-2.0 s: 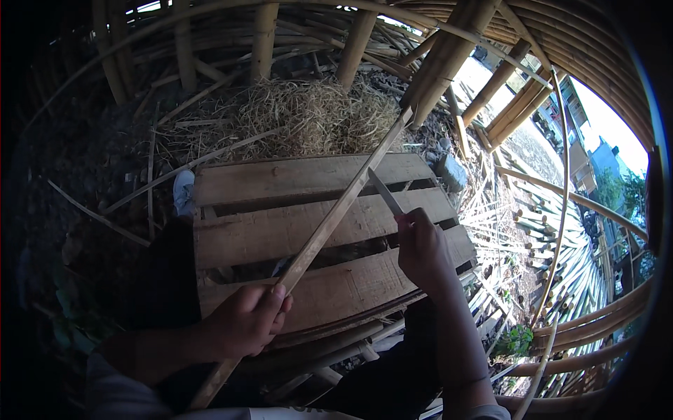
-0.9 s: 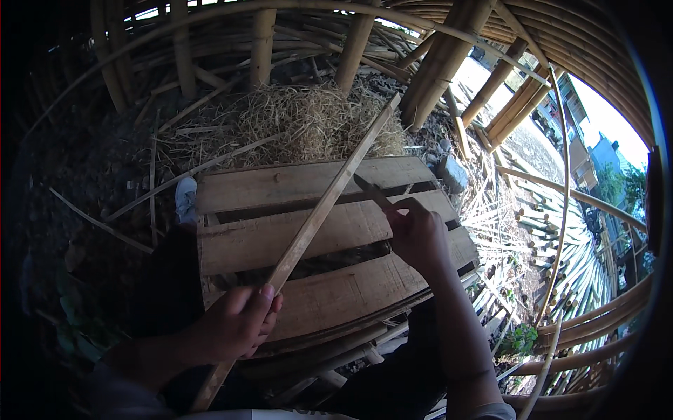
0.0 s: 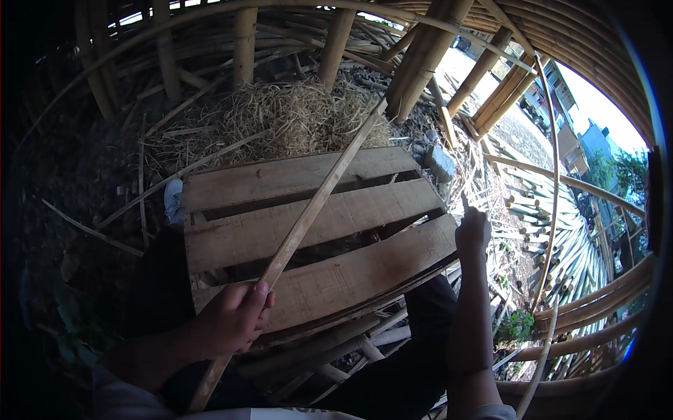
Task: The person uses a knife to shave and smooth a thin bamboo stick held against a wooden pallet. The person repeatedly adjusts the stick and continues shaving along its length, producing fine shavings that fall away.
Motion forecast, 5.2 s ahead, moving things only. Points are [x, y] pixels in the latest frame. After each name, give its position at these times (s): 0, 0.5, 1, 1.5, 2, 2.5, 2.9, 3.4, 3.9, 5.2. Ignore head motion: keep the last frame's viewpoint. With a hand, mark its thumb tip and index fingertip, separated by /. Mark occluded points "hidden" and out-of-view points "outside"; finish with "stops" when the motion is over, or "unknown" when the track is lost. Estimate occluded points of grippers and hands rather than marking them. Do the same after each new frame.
thin bamboo stick: [294, 239] [315, 277] [314, 278] [304, 286] [303, 285] [299, 288] [298, 286] [308, 280] [305, 271] [317, 249]
knife with pink handle: [466, 206] [318, 260] [290, 280] [321, 254] [311, 263] [310, 264] [310, 260] [337, 227] [345, 208] [355, 199]
left hand: [264, 284]/[269, 311] [298, 302]/[295, 326] [295, 296]/[289, 328] [289, 302]/[294, 324] [288, 304]/[290, 328] [288, 304]/[290, 327] [289, 299]/[291, 323] [295, 301]/[293, 326] [233, 201]/[216, 226] [321, 255]/[297, 247]
right hand: [449, 216]/[451, 217] [335, 262]/[346, 274] [305, 290]/[320, 295] [328, 267]/[338, 266] [329, 268]/[345, 272] [326, 275]/[335, 277] [330, 259]/[340, 259] [329, 236]/[342, 262] [339, 228]/[340, 244] [350, 217]/[346, 230]

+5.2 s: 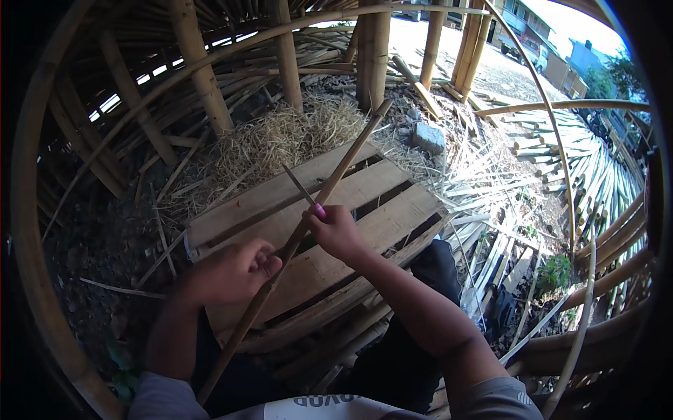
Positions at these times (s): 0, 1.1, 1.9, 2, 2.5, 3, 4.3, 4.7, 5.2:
thin bamboo stick: [290, 249] [324, 273] [301, 265] [297, 272] [297, 280] [295, 284] [300, 289] [307, 292] [307, 289]
knife with pink handle: [309, 198] [469, 217] [302, 249] [297, 256] [287, 272] [302, 273] [307, 275] [345, 220] [305, 281]
left hand: [273, 251]/[263, 250] [322, 301]/[325, 298] [294, 278]/[309, 294] [291, 285]/[303, 300] [288, 301]/[286, 319] [288, 302]/[285, 313] [292, 291]/[299, 311] [294, 300]/[301, 321] [297, 301]/[301, 322]
right hand: [307, 215]/[313, 227] [455, 235]/[460, 232] [310, 253]/[325, 258] [304, 264]/[318, 267] [308, 277]/[320, 278] [320, 278]/[324, 277] [327, 268]/[333, 280] [357, 215]/[368, 236] [328, 275]/[335, 290]

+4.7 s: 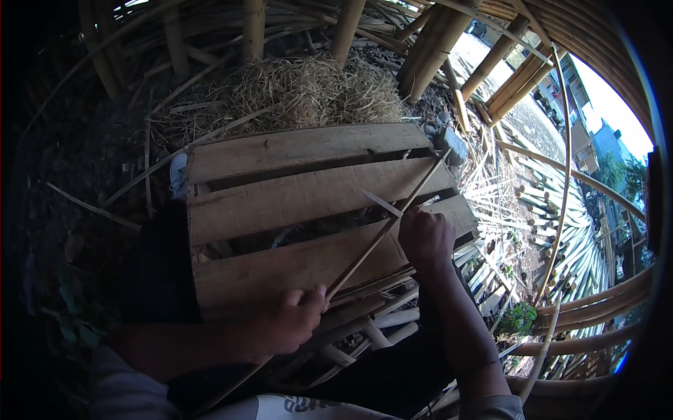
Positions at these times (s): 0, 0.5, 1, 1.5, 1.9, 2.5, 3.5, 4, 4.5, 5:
thin bamboo stick: [340, 282] [336, 276] [331, 281] [331, 279] [329, 275] [328, 274] [347, 251] [340, 232] [330, 235] [320, 240]
knife with pink handle: [393, 210] [334, 266] [375, 222] [348, 252] [332, 268] [331, 272] [381, 212] [368, 204] [331, 232] [325, 227]
left hand: [321, 287]/[322, 313] [321, 289]/[316, 312] [319, 292]/[317, 315] [317, 302]/[304, 311] [327, 291]/[310, 295] [324, 292]/[307, 294] [351, 288]/[337, 284] [327, 247]/[328, 277] [316, 240]/[321, 274] [308, 240]/[313, 276]
right hand: [409, 209]/[411, 236] [364, 267]/[367, 285] [389, 231]/[394, 249] [372, 258]/[381, 276] [362, 261]/[372, 282] [355, 271]/[364, 292] [356, 229]/[363, 224] [353, 214]/[356, 216] [347, 243]/[353, 247] [336, 235]/[348, 238]

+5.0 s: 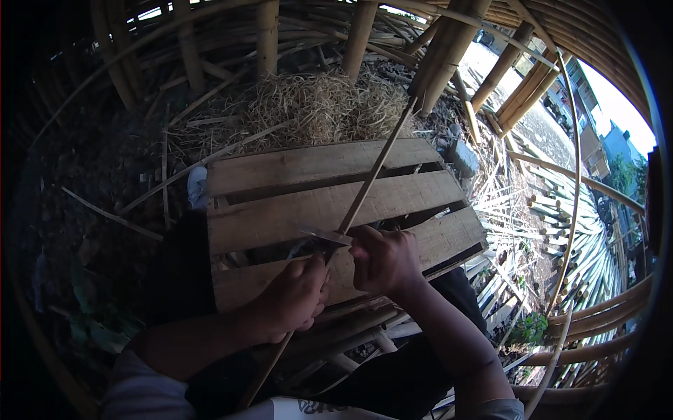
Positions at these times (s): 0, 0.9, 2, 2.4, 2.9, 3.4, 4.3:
thin bamboo stick: [333, 250] [341, 271] [339, 266] [342, 265] [342, 272] [342, 274] [349, 278]
knife with pink handle: [339, 238] [334, 251] [379, 199] [365, 230] [363, 231] [370, 228] [381, 217]
left hand: [322, 251]/[326, 284] [331, 277]/[336, 299] [337, 273]/[333, 294] [335, 284]/[346, 302] [331, 288]/[336, 307] [338, 297]/[326, 309] [348, 301]/[335, 305]
right hand: [349, 246]/[361, 249] [351, 260]/[363, 265] [391, 212]/[400, 227] [384, 231]/[388, 238] [374, 239]/[380, 238] [389, 226]/[396, 234] [398, 226]/[401, 235]

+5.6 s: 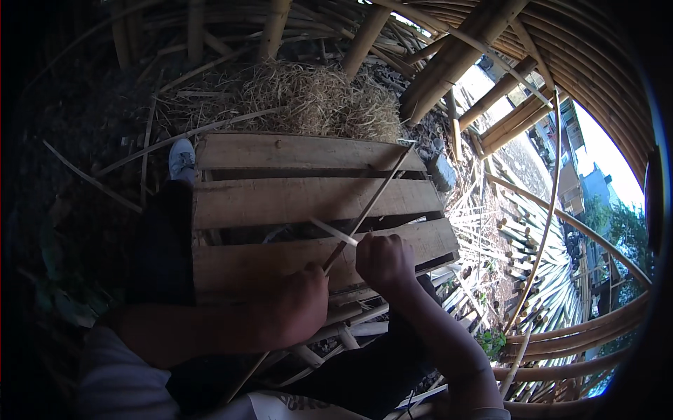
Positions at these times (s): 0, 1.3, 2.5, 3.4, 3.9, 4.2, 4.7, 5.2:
knife with pink handle: [346, 238] [347, 229] [350, 222] [372, 220] [350, 244] [368, 231] [346, 239] [347, 248]
left hand: [323, 287]/[312, 288] [318, 301]/[313, 287] [328, 260]/[322, 284] [335, 275]/[329, 303] [327, 278]/[319, 311] [324, 288]/[318, 311] stops
right hand: [364, 246]/[370, 258] [364, 225]/[371, 235] [366, 221]/[370, 225] [389, 223]/[393, 233] [374, 250]/[376, 254] [384, 235]/[385, 241] [372, 243]/[373, 249] [375, 253]/[375, 256]

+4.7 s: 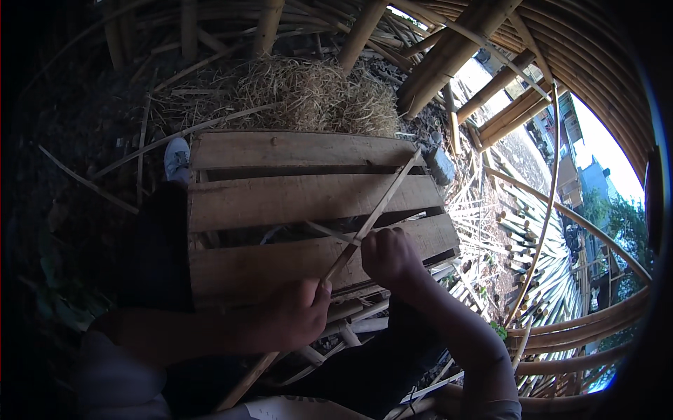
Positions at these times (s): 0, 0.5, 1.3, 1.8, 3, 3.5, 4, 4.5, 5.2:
thin bamboo stick: [329, 279] [330, 276] [334, 280] [328, 278] [333, 277] [337, 280] [335, 277] [336, 274] [339, 270]
knife with pink handle: [346, 238] [347, 247] [376, 219] [343, 255] [387, 205] [393, 199] [392, 194] [393, 180] [397, 186]
right hand: [372, 242]/[374, 248] [376, 252]/[375, 255] [395, 224]/[396, 232] [368, 254]/[375, 262] [398, 206]/[405, 207] [407, 204]/[412, 211] [402, 198]/[407, 201] [409, 183]/[415, 193] [409, 183]/[415, 190]

